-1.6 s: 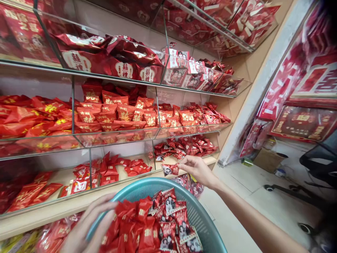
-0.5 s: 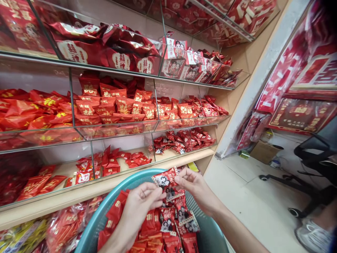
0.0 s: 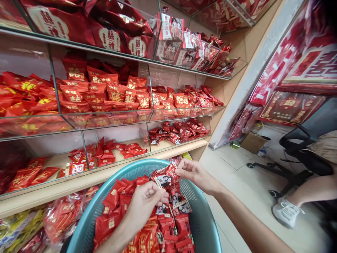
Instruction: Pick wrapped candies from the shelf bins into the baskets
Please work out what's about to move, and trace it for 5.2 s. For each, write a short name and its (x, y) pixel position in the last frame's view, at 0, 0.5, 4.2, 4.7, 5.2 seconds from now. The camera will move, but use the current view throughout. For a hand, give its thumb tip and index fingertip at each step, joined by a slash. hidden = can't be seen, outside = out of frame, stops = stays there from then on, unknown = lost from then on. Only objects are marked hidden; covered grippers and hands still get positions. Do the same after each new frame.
left hand: (165, 190)/(163, 196) (181, 218)/(187, 214) unknown
right hand: (178, 171)/(181, 173) (188, 185)/(188, 186) (167, 147)/(165, 141) (165, 148)/(165, 141) (167, 144)/(167, 135)

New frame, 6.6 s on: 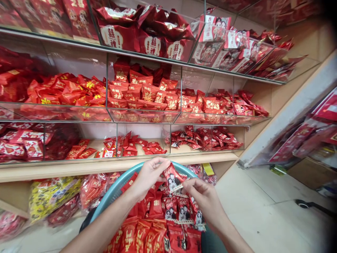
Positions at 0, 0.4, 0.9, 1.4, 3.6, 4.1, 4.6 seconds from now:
red candy packet with couple picture: (173, 179) (162, 166) (172, 182) (172, 190) (167, 175) stops
red candy packet with couple picture: hidden hidden hidden hidden (178, 149) (175, 201) (178, 185)
right hand: (185, 184)/(184, 194) (194, 179)/(190, 183) (198, 185)/(195, 188) (199, 187)/(195, 188) (189, 154)/(193, 157) (184, 203)/(192, 212) (190, 163)/(195, 173)

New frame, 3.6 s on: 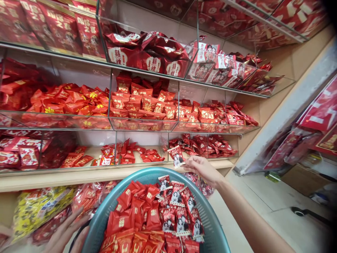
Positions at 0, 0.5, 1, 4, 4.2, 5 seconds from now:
red candy packet with couple picture: (176, 156) (174, 209) (176, 193) hidden hidden hidden
right hand: (187, 161)/(190, 164) (182, 211)/(190, 221) (188, 170)/(193, 180) (198, 137)/(191, 141) (197, 138)/(192, 142) (192, 151)/(191, 149)

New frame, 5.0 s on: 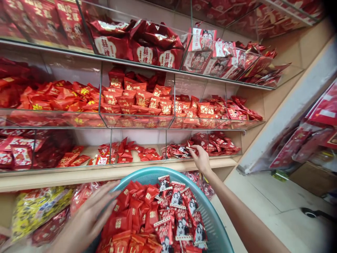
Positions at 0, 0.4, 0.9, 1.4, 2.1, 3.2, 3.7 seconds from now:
red candy packet with couple picture: (187, 150) (187, 160) (168, 184) (175, 206) (173, 215) hidden hidden
red candy packet with couple picture: hidden hidden hidden hidden hidden (171, 174) (155, 197)
left hand: (114, 208)/(123, 191) (132, 203)/(140, 191) (164, 192)/(167, 202) (165, 191)/(164, 203) (172, 196)/(168, 199) (142, 187)/(152, 195) (156, 204)/(156, 190)
right hand: (191, 150)/(191, 147) (193, 154)/(191, 154) (181, 180)/(178, 180) (184, 225)/(186, 238) (191, 216)/(193, 229) (185, 179)/(182, 176) (175, 198)/(170, 197)

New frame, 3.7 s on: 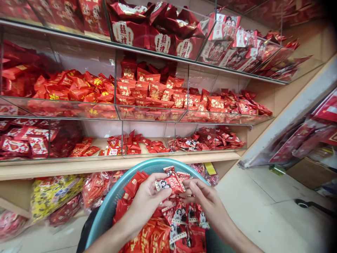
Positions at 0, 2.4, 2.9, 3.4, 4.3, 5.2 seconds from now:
red candy packet with couple picture: hidden hidden hidden (185, 154) (172, 209) (183, 216)
right hand: (189, 185)/(183, 184) (190, 146)/(190, 146) (194, 143)/(194, 145) (194, 164)/(193, 163) (175, 216)/(177, 224) (194, 219)/(186, 220)

